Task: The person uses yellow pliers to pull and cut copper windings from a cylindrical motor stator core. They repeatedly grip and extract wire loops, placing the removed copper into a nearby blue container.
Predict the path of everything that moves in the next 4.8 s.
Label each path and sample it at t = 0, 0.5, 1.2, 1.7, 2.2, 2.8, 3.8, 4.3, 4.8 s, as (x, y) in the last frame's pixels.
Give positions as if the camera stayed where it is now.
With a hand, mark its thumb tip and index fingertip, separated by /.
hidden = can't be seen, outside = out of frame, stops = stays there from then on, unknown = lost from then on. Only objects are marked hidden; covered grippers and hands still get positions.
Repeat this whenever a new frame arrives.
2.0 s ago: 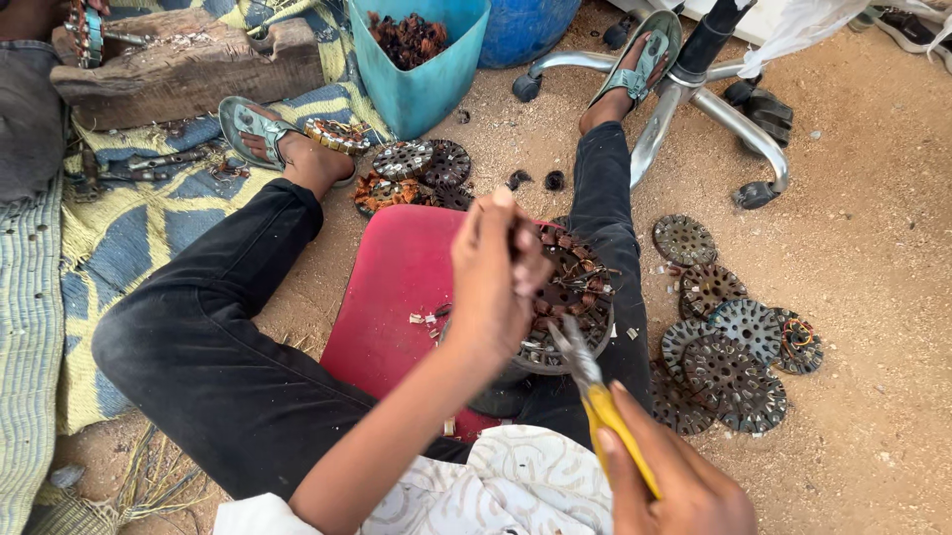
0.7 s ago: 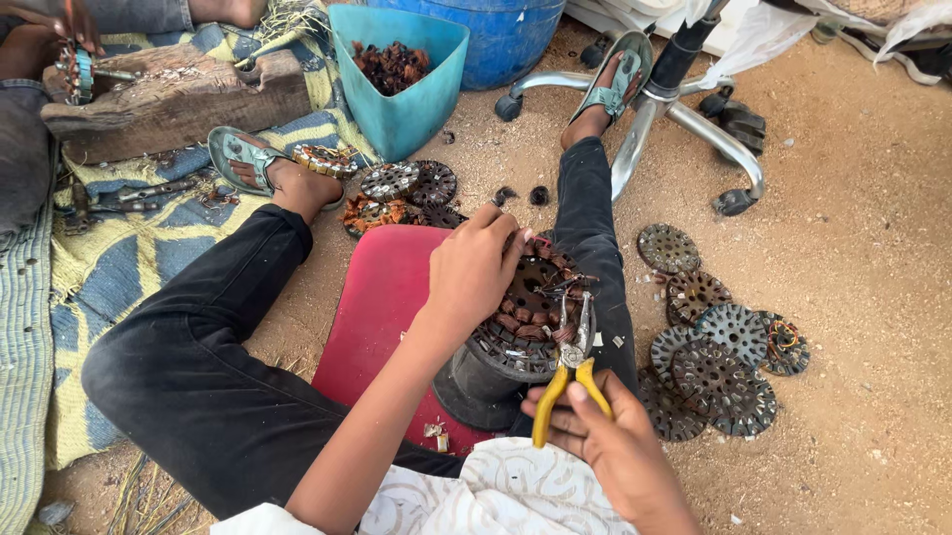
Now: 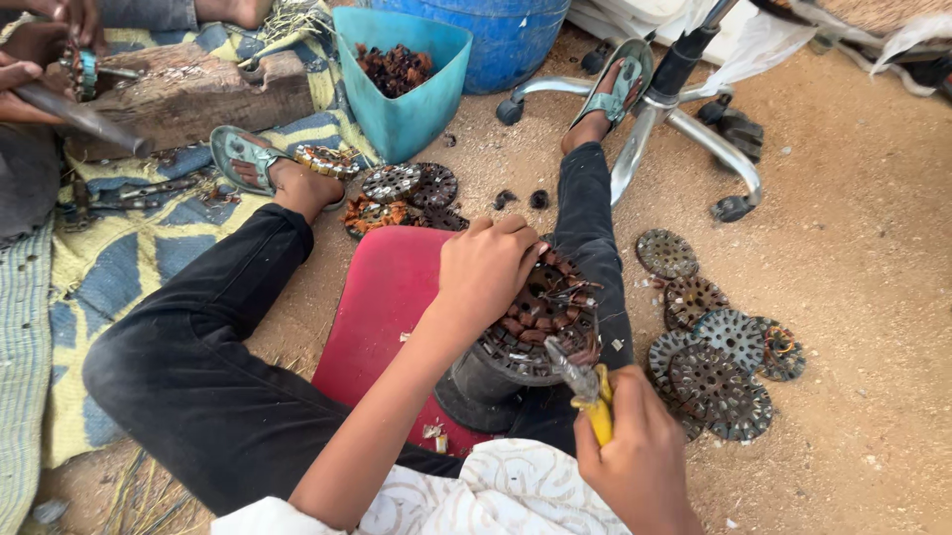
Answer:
yellow-handled pliers: (586, 389) (565, 385) (579, 402) (578, 387) (584, 356) (603, 367) (587, 347) (593, 356) (586, 357)
left hand: (543, 245)/(528, 246) (572, 278)/(583, 303) (541, 233)/(527, 231) (523, 247)/(508, 246) (493, 243)/(475, 246) (492, 242)/(475, 257) (493, 241)/(476, 253) stops
right hand: (584, 411)/(606, 388) (545, 405)/(544, 389) (582, 431)/(588, 375) (576, 413)/(585, 355) (579, 380)/(590, 338) (608, 383)/(611, 354) (581, 377)/(583, 338) (595, 376)/(612, 358) (616, 358)/(583, 374)

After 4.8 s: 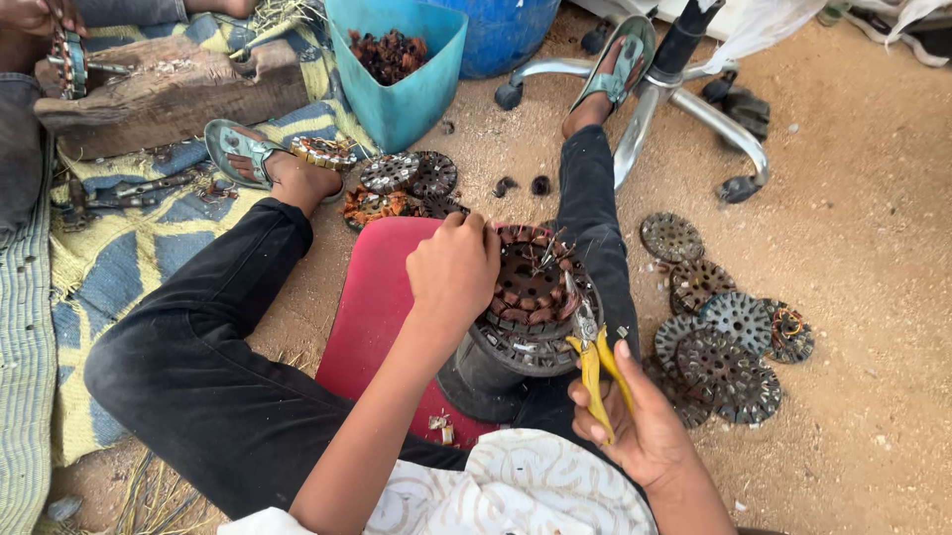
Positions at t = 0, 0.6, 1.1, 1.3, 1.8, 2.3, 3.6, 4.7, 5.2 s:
yellow-handled pliers: (591, 345) (591, 342) (596, 338) (605, 343) (741, 330) (570, 343) (578, 374) (570, 358) (567, 360)
bunch of copper wire: hidden hidden hidden (592, 300) (778, 282) (546, 266) (509, 218) (501, 220) (500, 220)
left hand: (492, 231)/(475, 237) (566, 246)/(545, 255) (578, 246)/(564, 248) (577, 251)/(563, 250) (572, 244)/(561, 243) (597, 264)/(571, 262) (516, 218)/(508, 203) (513, 218)/(499, 208) (514, 219)/(500, 210)
right hand: (621, 345)/(588, 361) (585, 385)/(614, 337) (593, 361)/(618, 323) (603, 354)/(596, 341) (726, 345)/(718, 321) (565, 361)/(581, 328) (581, 394)/(595, 354) (592, 359)/(559, 382) (594, 372)/(541, 374)

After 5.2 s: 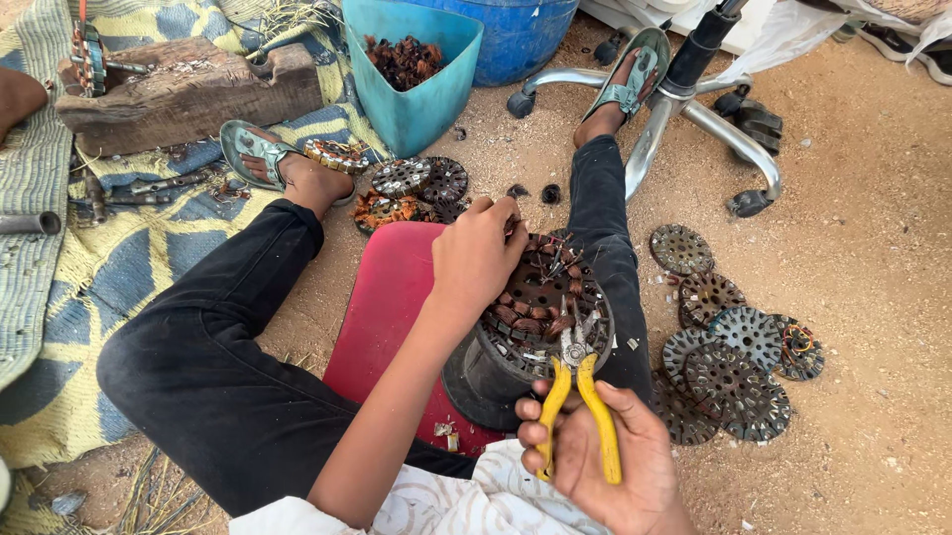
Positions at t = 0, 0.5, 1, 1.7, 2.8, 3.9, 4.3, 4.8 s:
yellow-handled pliers: (576, 372) (581, 377) (594, 365) (593, 396) (661, 325) (642, 405) (627, 389) (593, 358)
round stator core with copper windings: (540, 290) (539, 288) (530, 286) (530, 286) (548, 290) (550, 296) stops
bunch of copper wire: (510, 227) (517, 231) (593, 273) hidden hidden (524, 234) stops
left hand: (524, 227)/(510, 218) (525, 230)/(513, 223) (555, 229)/(604, 251) (479, 178)/(483, 216) (508, 234)/(477, 262) (543, 230)/(525, 227) (547, 231)/(526, 233) (539, 235)/(524, 227)
right hand: (603, 384)/(549, 384) (574, 412)/(600, 398) (574, 391)/(585, 383) (582, 418)/(594, 396) (649, 335)/(636, 319) (650, 444)/(654, 410) (633, 420)/(641, 393) (595, 387)/(610, 372)

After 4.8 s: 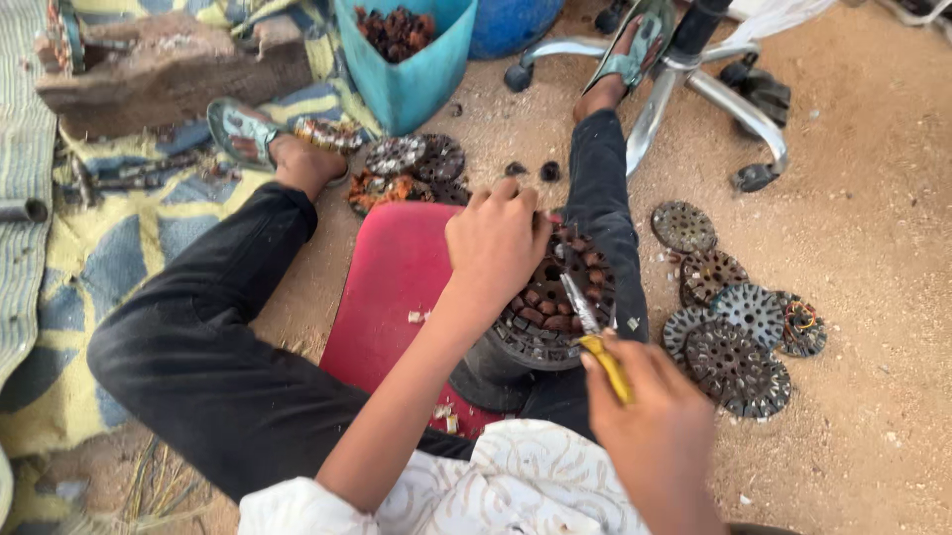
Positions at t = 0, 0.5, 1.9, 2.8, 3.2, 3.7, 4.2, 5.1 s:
yellow-handled pliers: (593, 337) (600, 347) (621, 356) (624, 367) stops
bunch of copper wire: (528, 215) (527, 215) (534, 234) hidden hidden hidden hidden hidden
left hand: (537, 214)/(522, 206) (534, 210)/(519, 207) (515, 180)/(532, 223) (545, 180)/(573, 156) (487, 157)/(480, 160) (411, 179)/(406, 170) (372, 188)/(371, 172) (572, 275)/(543, 225)
right hand: (595, 367)/(610, 351) (587, 380)/(613, 342) (609, 388)/(643, 360) (667, 139)/(802, 25) outside/(257, 425) (247, 449)/(262, 394) (328, 463)/(314, 442) (491, 141)/(477, 125)

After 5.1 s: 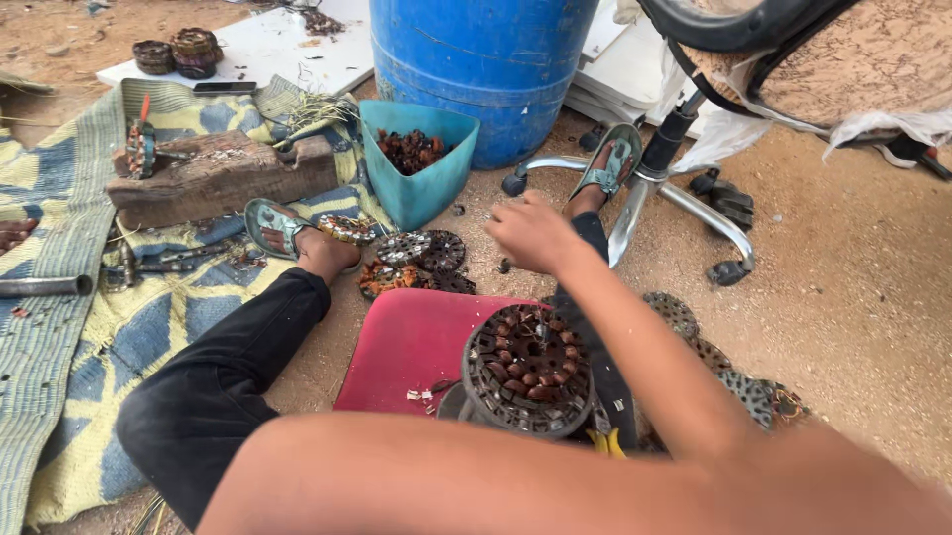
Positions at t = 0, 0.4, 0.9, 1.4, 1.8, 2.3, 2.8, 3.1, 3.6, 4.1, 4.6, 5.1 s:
yellow-handled pliers: (604, 437) (604, 437) (609, 446) (652, 429) (614, 459) (632, 450) (637, 444) (638, 444) (600, 428) (604, 416) (604, 423) (613, 427)
round stator core with copper windings: (530, 354) (530, 354) (538, 357) (529, 367) stops
left hand: (557, 354)/(531, 310) (382, 289)/(364, 242) (512, 438)/(606, 335) (515, 432)/(519, 318) (506, 446)/(549, 319) (524, 422)/(564, 294) (549, 443)/(572, 323) (558, 442)/(576, 337) (562, 436)/(573, 341) (563, 428)/(578, 339) (554, 422)/(578, 341) (582, 452)/(614, 318)
right hand: (487, 238)/(476, 225) (514, 238)/(518, 229) (601, 461)/(631, 475) (663, 455)/(675, 457) (627, 482)/(628, 451) (646, 485)/(647, 454) (649, 464)/(657, 444) (648, 458)/(656, 436) (611, 441)/(618, 424) (605, 446)/(604, 439) (630, 444)/(582, 452) (611, 455)/(624, 430)

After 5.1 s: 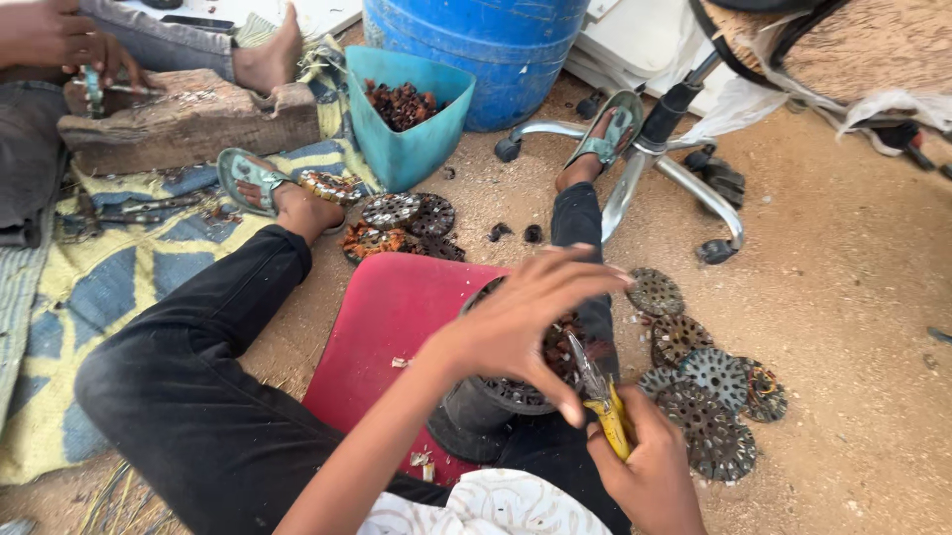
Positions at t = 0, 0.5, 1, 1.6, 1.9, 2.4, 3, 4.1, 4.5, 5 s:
yellow-handled pliers: (604, 403) (616, 414) (602, 437) (578, 404) (562, 405) (557, 398) (566, 396) (591, 378) (574, 402) (573, 432)
round stator core with copper windings: (528, 342) (528, 342) (531, 331) (529, 323) (530, 332) (531, 326) (532, 327) (518, 325) (518, 325) (528, 316)
small copper wire coil: hidden hidden hidden hidden hidden hidden hidden (573, 316) (533, 307) (487, 249)
left hand: (570, 425)/(611, 293) (548, 261)/(516, 285) (549, 274)/(535, 267) (546, 280)/(523, 275) (540, 276)/(519, 279) (541, 276)/(523, 278) (538, 277)/(522, 278) (558, 276)/(583, 294) (570, 272)/(546, 309) (514, 239)/(488, 256)
right hand: (594, 427)/(608, 403) (605, 443)/(619, 399) (608, 458)/(614, 416) (577, 415)/(591, 382) (544, 438)/(574, 391) (543, 430)/(572, 390) (555, 421)/(576, 380) (610, 399)/(589, 365) (588, 424)/(572, 388) (580, 454)/(583, 412)

